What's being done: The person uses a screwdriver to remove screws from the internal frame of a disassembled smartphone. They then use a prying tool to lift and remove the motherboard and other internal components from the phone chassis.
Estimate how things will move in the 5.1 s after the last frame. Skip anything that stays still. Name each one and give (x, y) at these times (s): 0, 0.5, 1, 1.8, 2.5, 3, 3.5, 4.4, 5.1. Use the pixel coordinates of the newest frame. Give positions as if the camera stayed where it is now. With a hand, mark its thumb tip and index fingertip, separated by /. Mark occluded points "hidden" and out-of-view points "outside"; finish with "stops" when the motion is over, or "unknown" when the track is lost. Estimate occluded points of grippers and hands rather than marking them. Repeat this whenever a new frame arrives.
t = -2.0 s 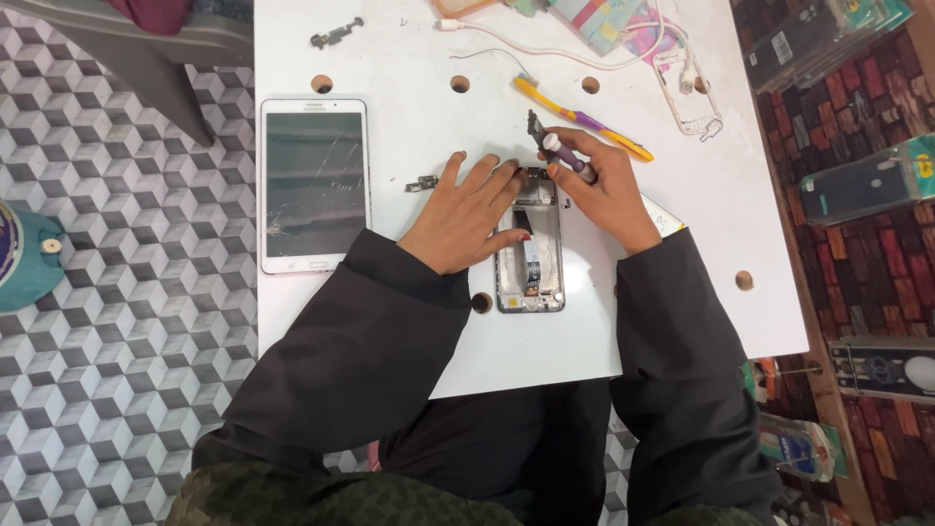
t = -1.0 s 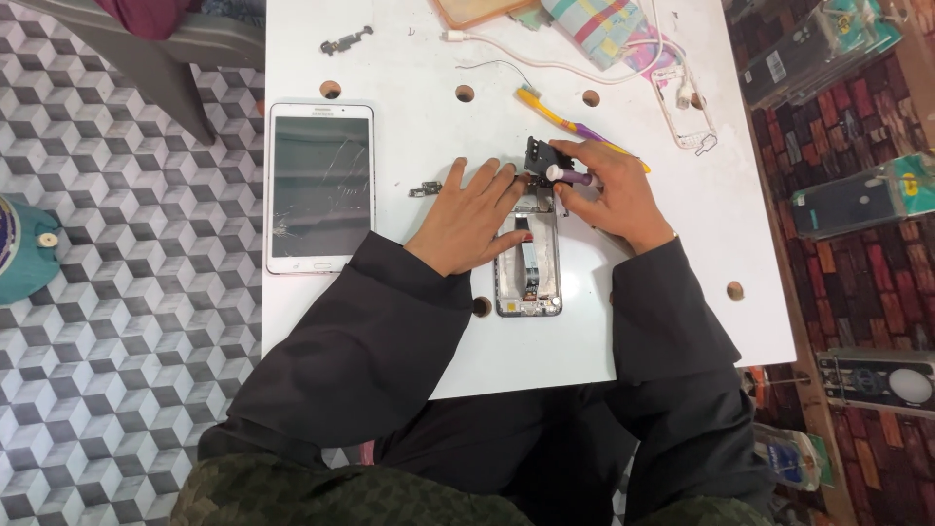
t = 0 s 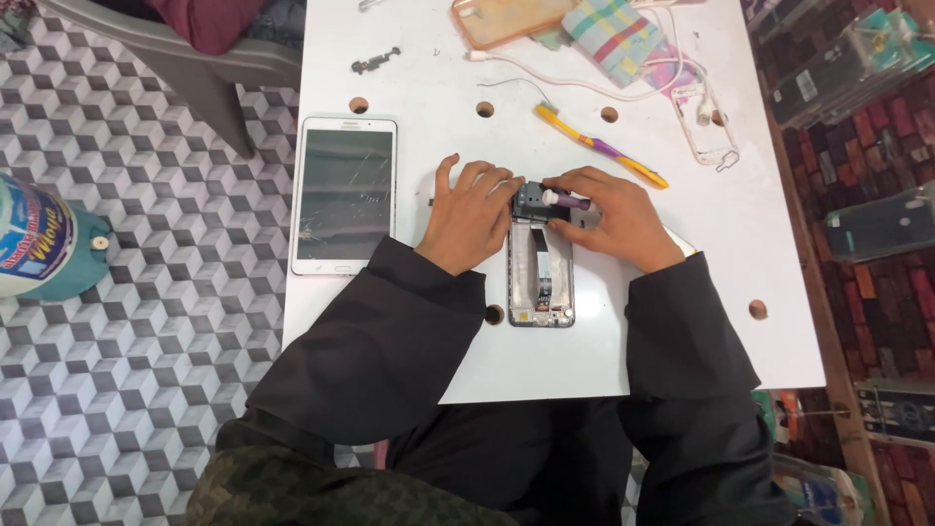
black plastic motherboard cover: (539, 203) (543, 210) (543, 207) (542, 205) (537, 190) (512, 153) (511, 154) (520, 160) (518, 165)
purple screwdriver: (571, 202) (573, 202) (564, 205) (561, 204) (602, 168) (566, 195) (551, 191) (554, 190) (561, 188)
left hand: (504, 208)/(521, 179) (517, 222)/(522, 198) (516, 215)/(528, 176) (520, 224)/(520, 190) (507, 185)/(511, 178) (486, 164)/(486, 160) stops
right hand: (555, 227)/(546, 184) (558, 227)/(550, 189) (549, 232)/(544, 185) (547, 226)/(543, 185) (583, 172)/(571, 169) (558, 204)/(554, 185) (541, 200)/(545, 184) (546, 199)/(553, 188) (558, 193)/(555, 178)

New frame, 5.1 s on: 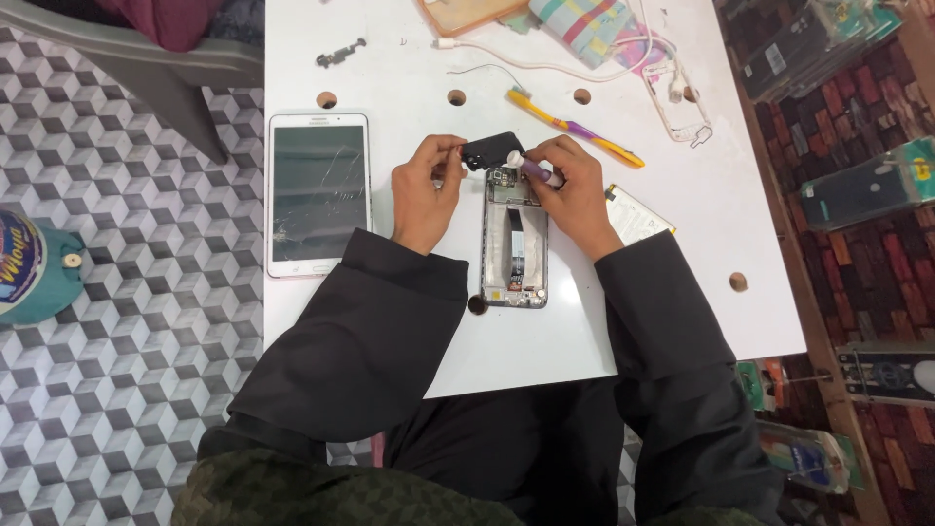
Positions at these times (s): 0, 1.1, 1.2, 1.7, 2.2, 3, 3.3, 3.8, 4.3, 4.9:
black plastic motherboard cover: (491, 150) (517, 178) (522, 184) (516, 173) (517, 184) (511, 183) (486, 142) (486, 151) stops
purple screwdriver: (536, 171) (588, 147) (575, 154) (558, 167) (532, 194) (543, 187) (565, 199) (540, 235) (646, 179) (674, 149)
white phone battery with yellow edges: (636, 218) (636, 218) (636, 218) (636, 218) (636, 218) (636, 218) (636, 218) (636, 218) (633, 220) (635, 191)
left hand: (457, 152)/(461, 145) (490, 182)/(494, 169) (496, 197)/(502, 182) (497, 202)/(489, 194) (490, 190)/(495, 160) (493, 194)/(493, 184) (462, 162)/(459, 156) (473, 192)/(480, 168) (525, 248)/(505, 218) (524, 257)/(511, 227)
right hand: (534, 176)/(530, 161) (568, 160)/(551, 133) (554, 154)/(541, 141) (536, 171)/(530, 159) (512, 212)/(508, 161) (521, 205)/(516, 171) (537, 195)/(525, 175) (546, 233)/(521, 218) (617, 229)/(628, 180) (628, 173)/(640, 173)

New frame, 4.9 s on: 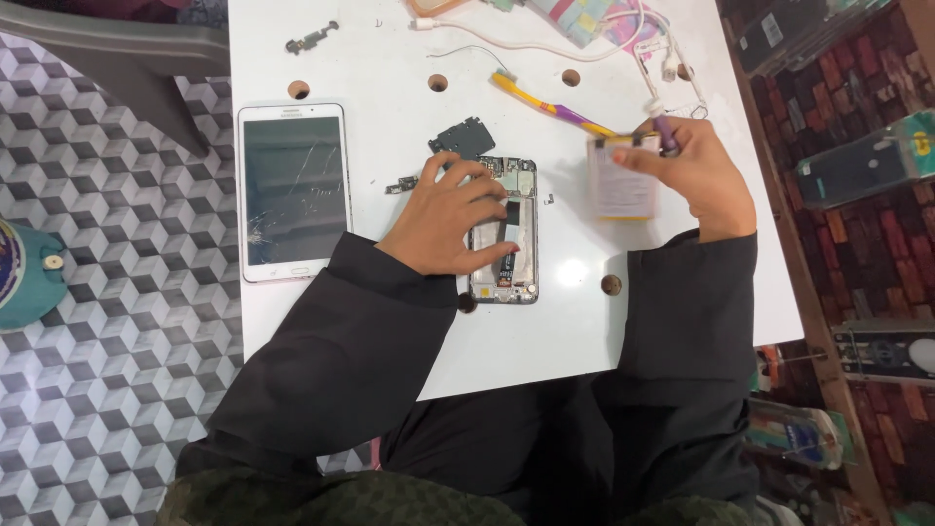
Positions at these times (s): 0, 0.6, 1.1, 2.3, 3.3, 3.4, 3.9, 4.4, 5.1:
purple screwdriver: (665, 131) (750, 118) (691, 113) (572, 152) (579, 143) (571, 144) (541, 164) (554, 153) (539, 202)
white phone battery with yellow edges: (624, 178) (742, 50) (618, 108) (521, 182) (507, 242) stops
left hand: (511, 251)/(497, 220) (515, 268)/(474, 253) (517, 260)/(497, 232) (512, 280)/(501, 237) (494, 193)/(502, 164) (465, 173)/(477, 146) (459, 173)/(452, 151) (441, 162)/(448, 141) (457, 186)/(459, 169)
right hand: (617, 158)/(630, 157) (751, 81)/(738, 100) (641, 96)/(646, 96) (526, 168)/(534, 138) (546, 150)/(549, 146) (552, 144)/(556, 139) (538, 168)/(534, 155) (551, 160)/(538, 146) (539, 208)/(517, 195)

